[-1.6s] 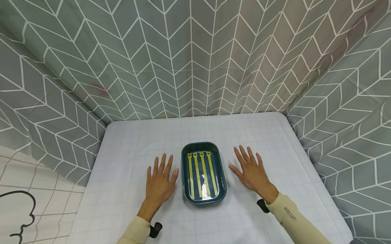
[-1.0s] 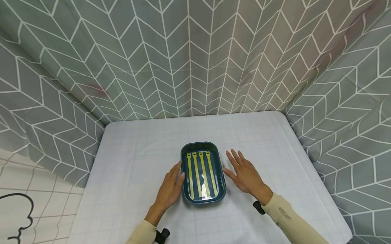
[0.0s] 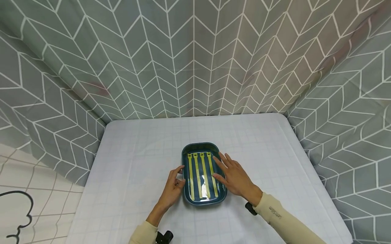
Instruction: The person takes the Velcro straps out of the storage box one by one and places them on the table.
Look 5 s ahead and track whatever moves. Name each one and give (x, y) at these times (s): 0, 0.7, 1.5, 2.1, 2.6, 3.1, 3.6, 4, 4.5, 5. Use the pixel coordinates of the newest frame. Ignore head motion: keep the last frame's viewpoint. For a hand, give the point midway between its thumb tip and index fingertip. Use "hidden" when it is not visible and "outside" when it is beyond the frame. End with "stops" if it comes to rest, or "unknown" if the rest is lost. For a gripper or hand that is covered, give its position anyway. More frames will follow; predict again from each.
yellow Velcro strap: (191, 176) (191, 176) (191, 176) (190, 180) (190, 179) (189, 179) (187, 175) (191, 169) (195, 158) (211, 149)
right hand: (213, 168) (194, 177) (187, 180) (185, 183) (184, 183) (184, 183) (183, 178) (186, 172) (190, 161) (209, 145)

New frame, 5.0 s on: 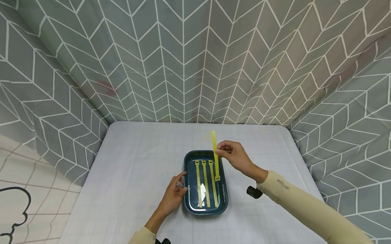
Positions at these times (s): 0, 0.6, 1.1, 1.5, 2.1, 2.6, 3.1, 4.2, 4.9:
yellow Velcro strap: (216, 156) (241, 164) (249, 177) (255, 182) (258, 186) stops
right hand: (215, 153) (240, 161) (248, 173) (254, 178) (258, 182) (257, 182) (257, 182) (257, 182) (251, 173)

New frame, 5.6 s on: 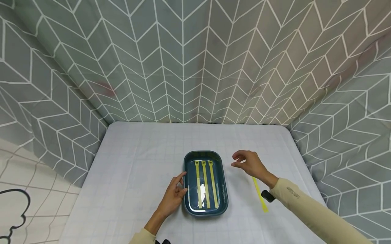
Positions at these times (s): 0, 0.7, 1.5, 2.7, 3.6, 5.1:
yellow Velcro strap: (199, 184) (199, 184) (199, 184) (198, 185) (196, 185) (188, 169)
right hand: (232, 163) (210, 173) (198, 187) (190, 190) (190, 191) (189, 169)

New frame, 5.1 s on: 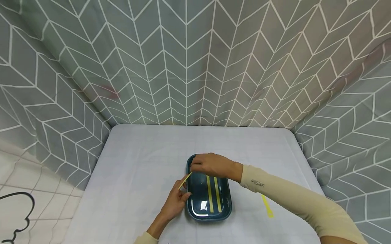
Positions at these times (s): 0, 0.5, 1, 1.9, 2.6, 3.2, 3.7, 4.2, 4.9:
yellow Velcro strap: (192, 172) (217, 157) (235, 159) (244, 181) (250, 192) (252, 192) stops
right hand: (192, 173) (210, 157) (232, 155) (243, 178) (250, 188) stops

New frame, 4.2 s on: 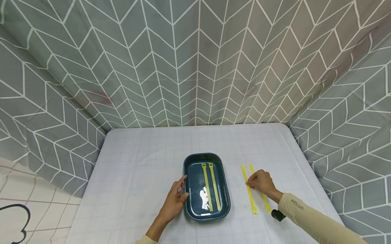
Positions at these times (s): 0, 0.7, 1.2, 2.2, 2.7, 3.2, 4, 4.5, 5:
right hand: (248, 185) (248, 185) (241, 173) (212, 169) (202, 184) (203, 193) (201, 196) stops

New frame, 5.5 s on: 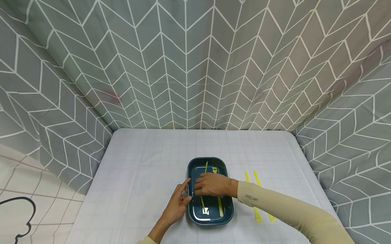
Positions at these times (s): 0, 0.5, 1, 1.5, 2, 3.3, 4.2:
yellow Velcro strap: (202, 186) (199, 177) (217, 158) (235, 158) (240, 169) (243, 195) (243, 196)
right hand: (197, 196) (199, 178) (215, 162) (231, 156) (238, 165) (242, 189) (242, 191)

